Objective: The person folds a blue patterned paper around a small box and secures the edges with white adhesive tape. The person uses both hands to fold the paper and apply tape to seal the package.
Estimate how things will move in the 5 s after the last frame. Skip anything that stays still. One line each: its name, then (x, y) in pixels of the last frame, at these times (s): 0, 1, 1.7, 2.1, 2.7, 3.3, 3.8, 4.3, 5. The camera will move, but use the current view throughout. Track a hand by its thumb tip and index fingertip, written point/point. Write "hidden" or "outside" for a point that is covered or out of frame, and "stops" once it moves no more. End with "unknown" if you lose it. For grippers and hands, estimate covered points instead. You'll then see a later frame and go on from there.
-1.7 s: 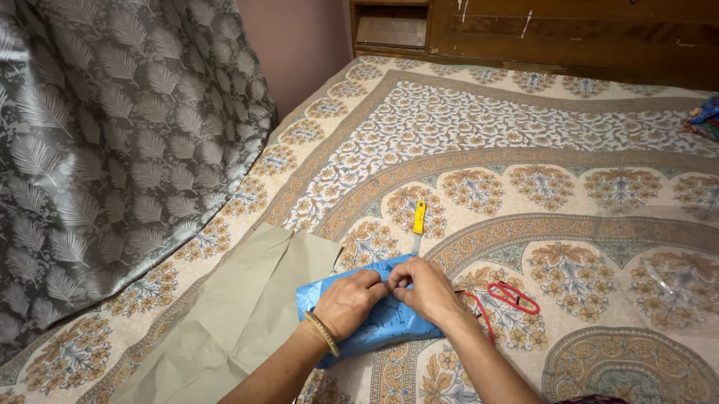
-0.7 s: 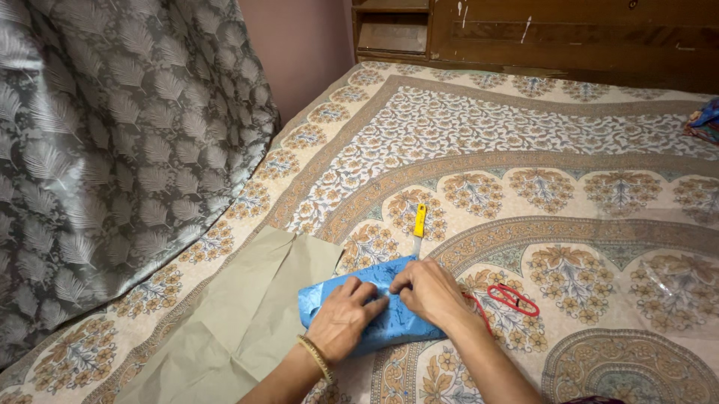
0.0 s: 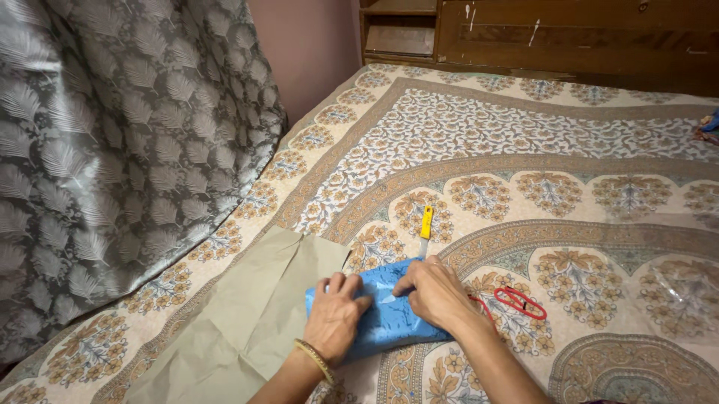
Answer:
strip of whitish adhesive tape: hidden (383, 299) (376, 288) (381, 293) hidden hidden hidden hidden (344, 311)
left hand: (354, 313)/(368, 300) (376, 295)/(376, 295) (361, 289)/(364, 294) (366, 294)/(362, 291) (374, 283)/(369, 280) (369, 308)/(367, 302) (365, 310)/(368, 304) (348, 299)/(359, 293) (307, 320)/(325, 288)
right hand: (419, 296)/(398, 292) (382, 290)/(384, 273) (390, 283)/(390, 266) (409, 285)/(400, 278) (404, 309)/(390, 295) (405, 308)/(386, 286) (405, 313)/(385, 295) (407, 310)/(386, 292) (410, 287)/(393, 275)

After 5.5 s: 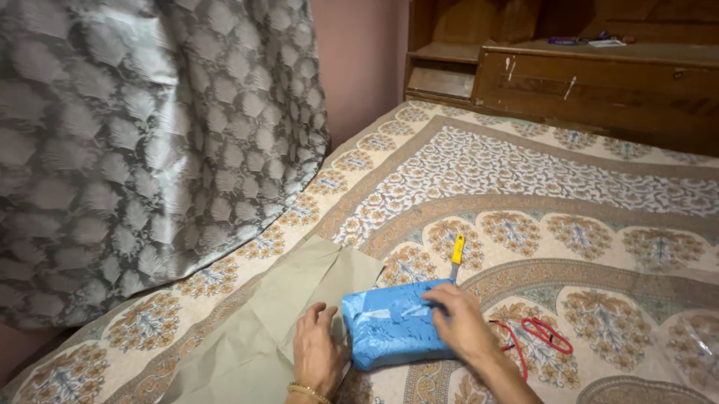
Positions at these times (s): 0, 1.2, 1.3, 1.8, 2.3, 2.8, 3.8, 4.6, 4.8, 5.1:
box wrapped in blue patterned paper: (400, 324) (403, 322) (404, 323) (397, 341) (420, 295) (414, 306) (414, 309) (411, 308) (404, 312) (400, 316)
strip of whitish adhesive tape: (376, 314) hidden hidden (374, 351) (402, 329) (405, 343) (401, 352) (399, 350) hidden hidden
left hand: (335, 342)/(333, 307) (412, 293)/(396, 287) (413, 289)/(395, 290) (407, 319)/(389, 313) (407, 292)/(394, 272) (405, 325)/(385, 289) (401, 330)/(381, 296) (398, 330)/(377, 290) (396, 334)/(372, 293) (394, 335)/(368, 296)
right hand: (434, 309)/(421, 296) (431, 332)/(461, 323) (431, 331)/(466, 314) (440, 346)/(453, 310) (467, 275)/(458, 268) (435, 299)/(441, 282) (436, 302)/(442, 283) (434, 301)/(439, 280) (429, 307)/(434, 284) (421, 311)/(428, 286)

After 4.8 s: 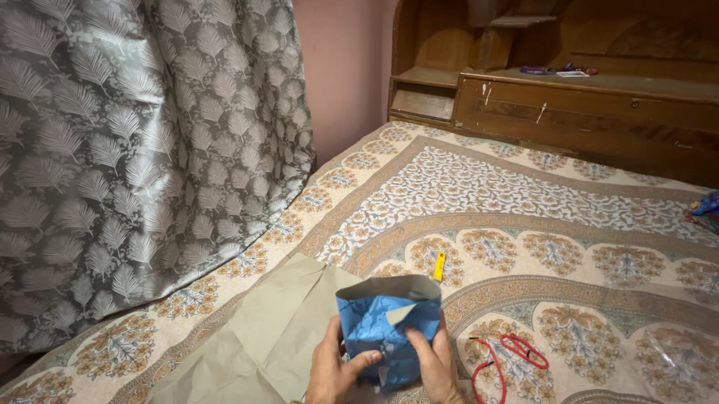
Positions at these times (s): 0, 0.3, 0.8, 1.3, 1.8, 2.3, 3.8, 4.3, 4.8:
box wrapped in blue patterned paper: (388, 332) (383, 336) (382, 338) (381, 340) (379, 341) (377, 343) (378, 344) (379, 346) (384, 346)
left hand: (379, 355)/(355, 313) (377, 356)/(352, 316) (353, 328)/(348, 314) (352, 332)/(348, 320) (352, 335)/(336, 322) (351, 336)/(335, 326) (346, 337)/(338, 330) (350, 345)/(348, 332) (359, 350)/(361, 333)
right hand: (412, 326)/(417, 303) (404, 330)/(411, 306) (404, 331)/(413, 305) (402, 329)/(421, 302) (403, 331)/(420, 314) (400, 334)/(407, 327) (400, 332)/(414, 308) stops

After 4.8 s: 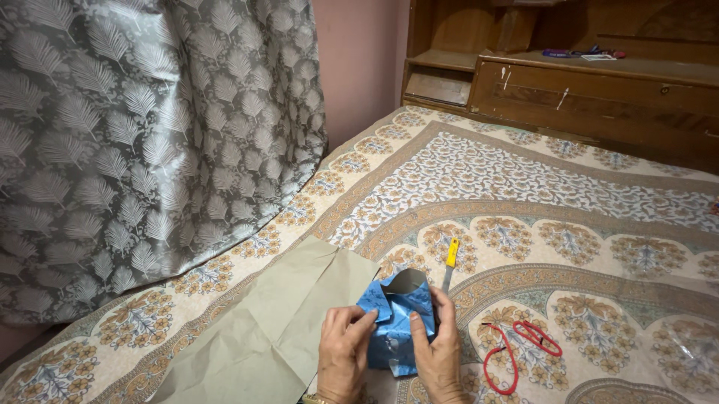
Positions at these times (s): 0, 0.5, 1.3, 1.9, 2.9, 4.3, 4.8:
left hand: (371, 328)/(374, 311) (378, 338)/(378, 319) (375, 328)/(378, 323) (364, 330)/(369, 322) (366, 332)/(371, 320) (366, 305)/(366, 299) (368, 313)/(371, 306)
right hand: (415, 314)/(431, 289) (413, 315)/(433, 289) (401, 318)/(428, 285) (400, 318)/(428, 285) (394, 320)/(424, 282) (386, 319)/(422, 286) (387, 319)/(419, 288)

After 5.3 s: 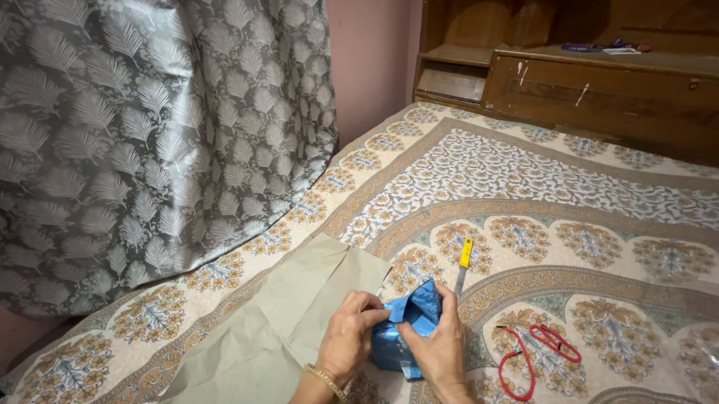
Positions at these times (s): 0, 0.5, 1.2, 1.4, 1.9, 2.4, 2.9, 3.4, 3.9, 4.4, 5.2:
left hand: (373, 322)/(387, 313) (374, 345)/(384, 314) (345, 316)/(356, 297) (360, 319)/(372, 298) (365, 333)/(380, 310) (378, 329)/(384, 312) (385, 322)/(385, 309) stops
right hand: (401, 322)/(435, 286) (407, 319)/(433, 285) (398, 320)/(433, 283) (398, 320)/(432, 282) (398, 324)/(429, 289) (425, 318)/(434, 283) (425, 316)/(443, 299) (431, 318)/(441, 293) (428, 320)/(432, 312) (427, 320)/(432, 311) (424, 312)/(439, 289)

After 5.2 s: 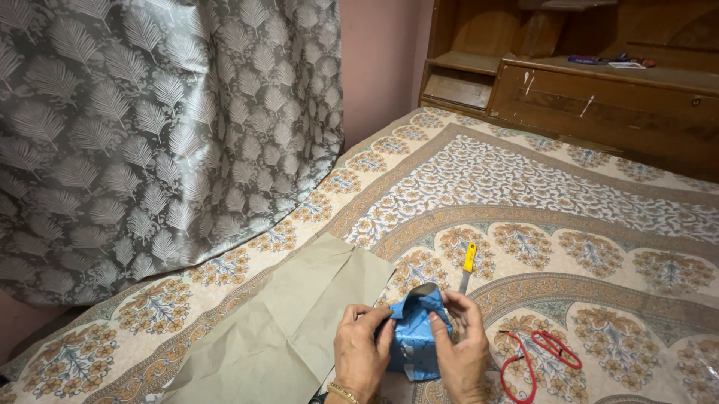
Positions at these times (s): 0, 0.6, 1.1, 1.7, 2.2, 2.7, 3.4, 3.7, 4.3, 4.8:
left hand: (390, 322)/(388, 311) (394, 329)/(393, 313) (398, 345)/(401, 315) (381, 332)/(386, 303) (407, 343)/(407, 305) (417, 342)/(416, 308) (423, 346)/(415, 312) (403, 340)/(412, 315) (390, 325)/(403, 314) (398, 332)/(404, 310)
right hand: (433, 315)/(448, 293) (437, 310)/(437, 290) (428, 320)/(431, 298) (439, 317)/(436, 303) (436, 317)/(454, 294) (442, 318)/(449, 310) (424, 325)/(444, 307) (438, 322)/(442, 307) (422, 329)/(444, 288) (419, 319)/(422, 302)

